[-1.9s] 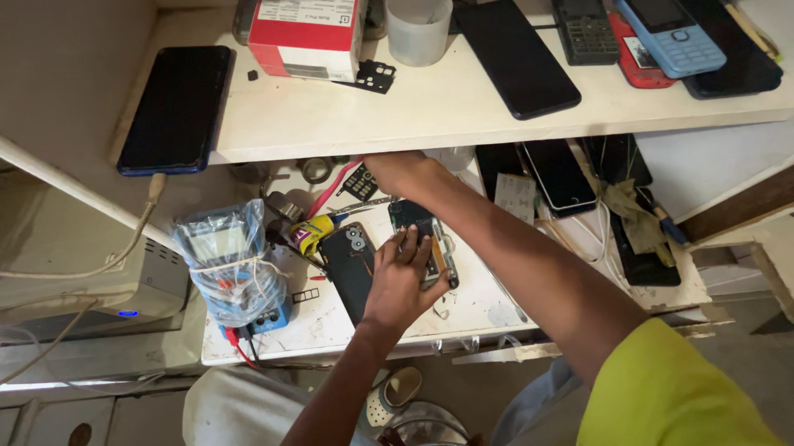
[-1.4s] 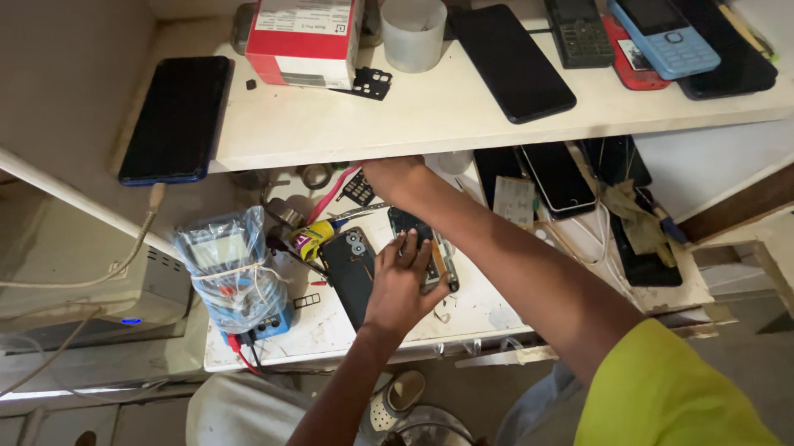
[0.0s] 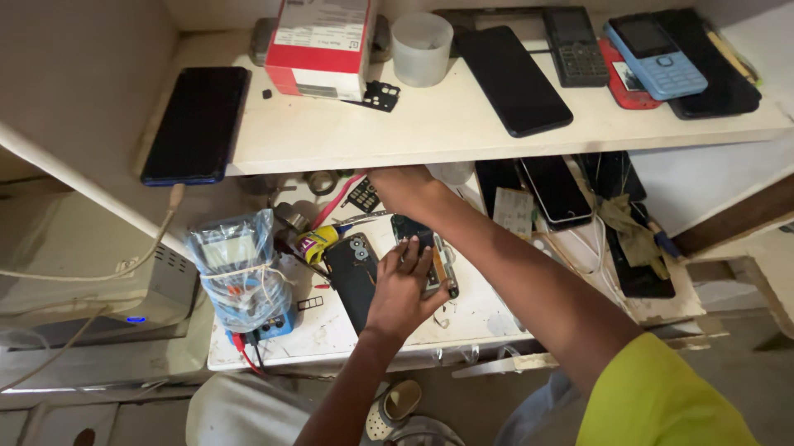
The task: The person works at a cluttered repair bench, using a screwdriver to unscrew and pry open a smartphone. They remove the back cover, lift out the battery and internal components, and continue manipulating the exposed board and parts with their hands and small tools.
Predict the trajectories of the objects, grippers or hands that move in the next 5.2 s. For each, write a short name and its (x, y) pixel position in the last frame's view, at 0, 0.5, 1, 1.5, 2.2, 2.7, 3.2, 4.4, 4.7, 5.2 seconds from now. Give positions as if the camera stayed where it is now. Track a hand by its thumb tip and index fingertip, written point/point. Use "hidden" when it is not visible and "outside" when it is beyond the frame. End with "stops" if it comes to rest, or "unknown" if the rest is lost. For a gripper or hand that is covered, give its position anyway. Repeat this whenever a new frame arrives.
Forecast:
metal tweezers: hidden hidden hidden hidden hidden hidden hidden (443, 209) (475, 233) (469, 237)
left hand: (445, 286)/(427, 249) (440, 287)/(423, 250) (441, 288)/(424, 251) (442, 286)/(424, 249) (442, 292)/(427, 254) (445, 292)/(428, 254) (446, 290)/(430, 255) (436, 312)/(438, 295) (443, 320)/(443, 304) (432, 317)/(395, 264)
right hand: (386, 183)/(371, 169) (391, 190)/(384, 183) (390, 187)/(380, 174) (384, 194)/(375, 182) (395, 197)/(384, 190) (392, 190)/(383, 185) (396, 190)/(385, 183) (454, 208)/(456, 210) (483, 242)/(485, 241) (477, 252)/(480, 242)

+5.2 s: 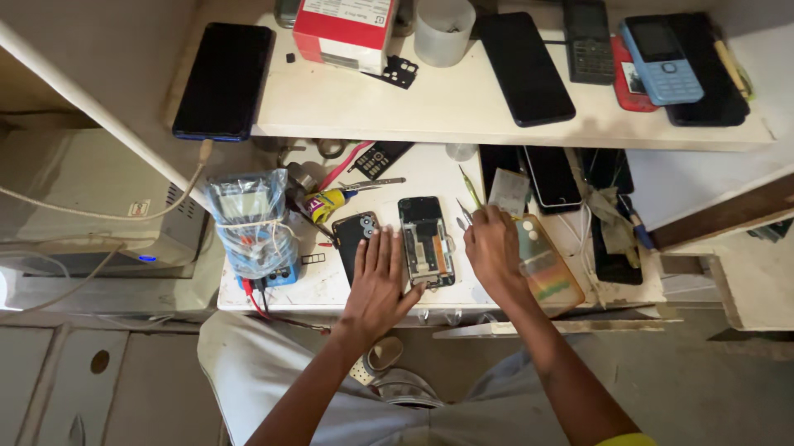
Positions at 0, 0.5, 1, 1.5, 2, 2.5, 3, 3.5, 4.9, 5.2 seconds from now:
black motherboard shield plate: (419, 211) (419, 211) (419, 211) (421, 209) (452, 207) (526, 241) stops
right hand: (472, 227)/(476, 219) (425, 230)/(425, 193) (427, 226)/(425, 199) (429, 224)/(426, 197) (457, 221)/(454, 188) (531, 255)/(533, 222) (530, 262)/(530, 231) stops

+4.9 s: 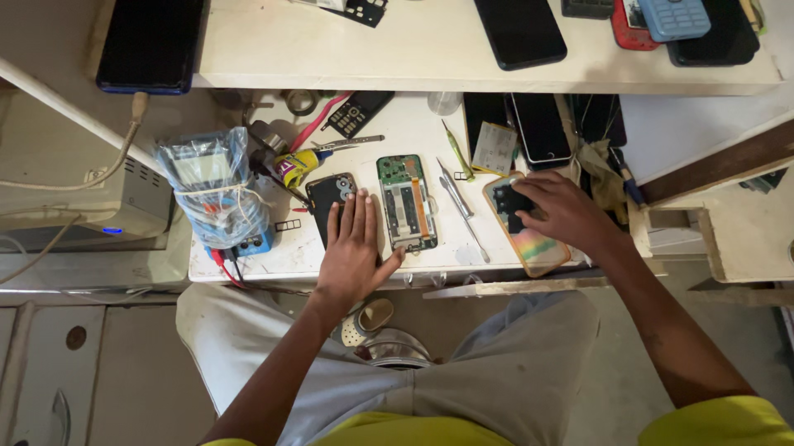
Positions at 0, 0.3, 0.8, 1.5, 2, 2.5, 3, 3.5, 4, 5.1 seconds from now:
left hand: (401, 250)/(364, 199) (402, 250)/(364, 198) (401, 249)/(364, 198) (401, 250)/(365, 198) (402, 250)/(391, 206) (406, 250)/(396, 208) (406, 252)/(397, 209) (406, 250)/(397, 207) (409, 250)/(395, 205) (398, 246)/(384, 199)
right hand: (520, 220)/(515, 186) (520, 220)/(516, 185) (520, 220)/(516, 183) (568, 205)/(566, 186) (464, 262)/(463, 244) (425, 207)/(417, 177) (428, 213)/(420, 181) (424, 203)/(418, 168) (395, 195)/(397, 166) (474, 296)/(475, 277)

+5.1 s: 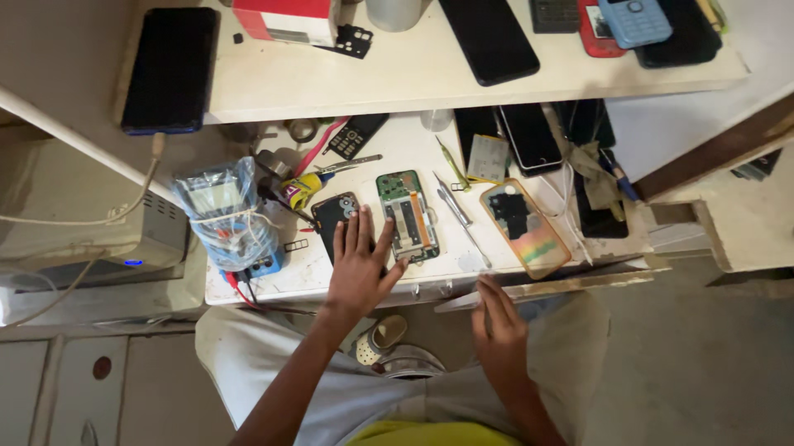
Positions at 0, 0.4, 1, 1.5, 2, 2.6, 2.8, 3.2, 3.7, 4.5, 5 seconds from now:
black phone back cover: (331, 221) (351, 241) stops
white phone battery: (488, 159) (488, 159) (488, 159) (488, 159) (488, 159) (488, 159) (488, 159) (488, 159) (488, 154) (476, 169) (432, 241)
left hand: (405, 260)/(388, 215) (362, 245)/(346, 217) (335, 236)/(332, 225) (341, 226)/(328, 217) (360, 232)/(336, 221) (345, 224)/(329, 218) (341, 226)/(340, 223) (342, 222)/(333, 213) (356, 239)/(343, 221) (356, 238)/(346, 221) (357, 237)/(349, 217)
right hand: (483, 304)/(482, 284) (474, 309)/(472, 289) (453, 312)/(453, 288) (453, 315)/(451, 292) (432, 315)/(428, 291) (426, 314)/(422, 294) (429, 317)/(424, 294) (453, 289)/(450, 271) (467, 171)/(495, 149) (495, 190)/(491, 180) (455, 254)/(442, 237)

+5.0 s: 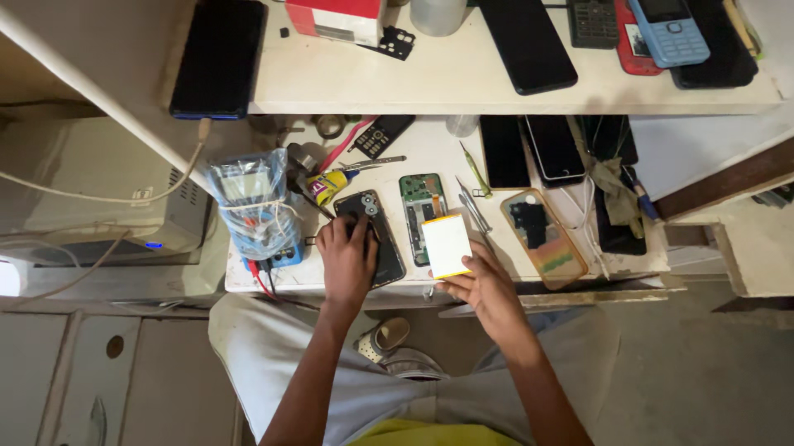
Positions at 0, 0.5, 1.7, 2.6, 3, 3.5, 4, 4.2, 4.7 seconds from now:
white phone battery: (447, 245) (437, 237) (429, 238) (429, 226) stops
left hand: (371, 236)/(365, 215) (372, 238)/(365, 216) (413, 206)/(410, 176) (415, 200)/(413, 181) stops
right hand: (468, 260)/(455, 242) (428, 253)/(426, 222) (413, 264)/(437, 232) (415, 255)/(429, 234) (432, 231)/(438, 205) (436, 228)/(435, 204) (436, 228)/(432, 205) (444, 235)/(433, 205) (451, 233)/(435, 203)

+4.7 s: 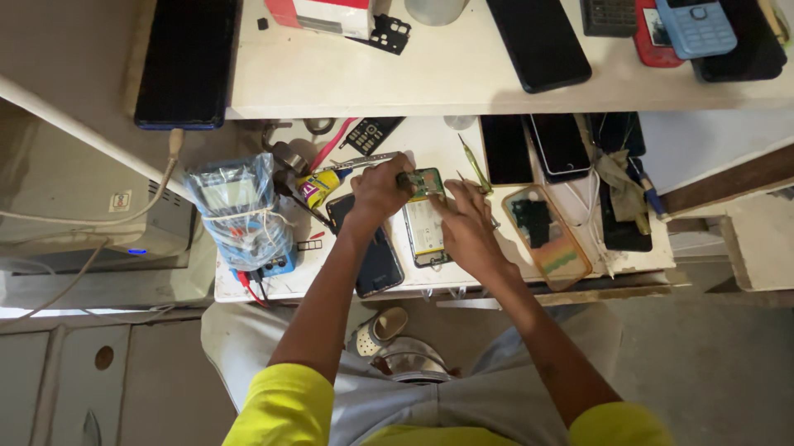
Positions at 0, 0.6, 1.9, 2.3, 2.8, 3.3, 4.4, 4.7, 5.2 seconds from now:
black phone back cover: (377, 253) (377, 253) (377, 253) (377, 253) (377, 253) (364, 240) (387, 233) (400, 225) (391, 224)
left hand: (411, 190)/(408, 170) (410, 191)/(409, 171) (425, 196)/(406, 172) (424, 197)/(407, 172) (393, 202)/(390, 171) (373, 281)/(357, 259) (394, 284)/(385, 267) (393, 272)/(385, 257) (394, 273)/(379, 260)
right hand: (449, 226)/(432, 195) (448, 224)/(432, 192) (449, 227)/(433, 193) (446, 229)/(432, 194) (447, 219)/(430, 193) (427, 230)/(425, 202) (391, 213)/(391, 210) (418, 206)/(416, 211) (422, 206)/(423, 203)

